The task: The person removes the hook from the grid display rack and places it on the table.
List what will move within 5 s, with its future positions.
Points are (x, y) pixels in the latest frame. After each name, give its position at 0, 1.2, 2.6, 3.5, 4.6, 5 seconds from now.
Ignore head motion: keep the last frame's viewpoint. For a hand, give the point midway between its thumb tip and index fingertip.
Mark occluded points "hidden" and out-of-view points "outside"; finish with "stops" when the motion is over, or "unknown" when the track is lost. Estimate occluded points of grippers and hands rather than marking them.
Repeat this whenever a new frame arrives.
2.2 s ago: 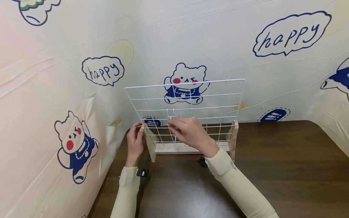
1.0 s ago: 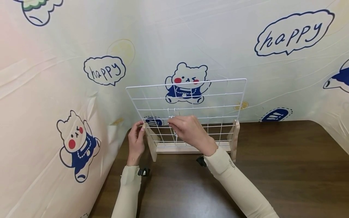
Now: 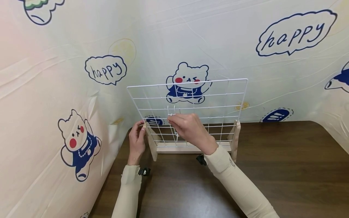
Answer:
white metal display hook: (172, 113) (174, 117) (179, 125) (182, 129) (185, 133) (186, 135)
right hand: (162, 122) (164, 126) (171, 135) (174, 138) (177, 142) (178, 143)

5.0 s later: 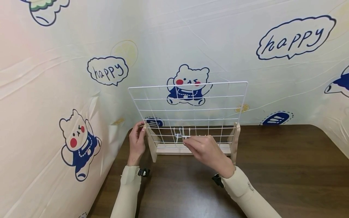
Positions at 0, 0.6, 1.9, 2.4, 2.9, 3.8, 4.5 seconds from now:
white metal display hook: (187, 136) (189, 138) (193, 144) (194, 145) (196, 148) (199, 150) (201, 153)
right hand: (178, 144) (181, 146) (185, 151) (188, 152) (189, 155) (192, 157) (194, 159)

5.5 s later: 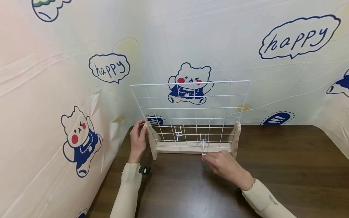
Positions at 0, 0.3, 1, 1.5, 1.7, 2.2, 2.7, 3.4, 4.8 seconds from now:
right hand: (199, 160) (200, 161) (203, 163) (204, 163) (204, 163) (205, 164) (204, 165) (204, 165) (200, 166)

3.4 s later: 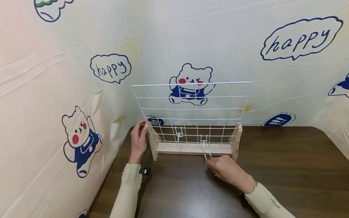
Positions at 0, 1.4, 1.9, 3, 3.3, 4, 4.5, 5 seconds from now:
white metal display hook: (208, 159) (204, 158) (203, 158) (202, 160) (204, 161) (204, 162) stops
right hand: (205, 166) (200, 167) (199, 168) (200, 171) (200, 172) (201, 173) (202, 174) (198, 173)

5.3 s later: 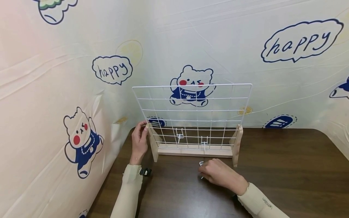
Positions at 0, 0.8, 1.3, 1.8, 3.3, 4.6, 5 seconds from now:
right hand: (198, 175) (187, 163) (182, 157) (179, 153) (174, 144) (172, 143) (172, 141)

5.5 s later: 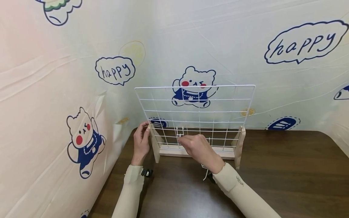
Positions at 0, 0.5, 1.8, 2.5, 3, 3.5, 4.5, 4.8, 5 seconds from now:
white metal display hook: (181, 134) (181, 136) (183, 142) (184, 145) (185, 148) (186, 150) (188, 154) stops
right hand: (173, 141) (173, 143) (176, 149) (177, 152) (179, 154) (181, 155) (184, 159) (186, 160) (187, 161)

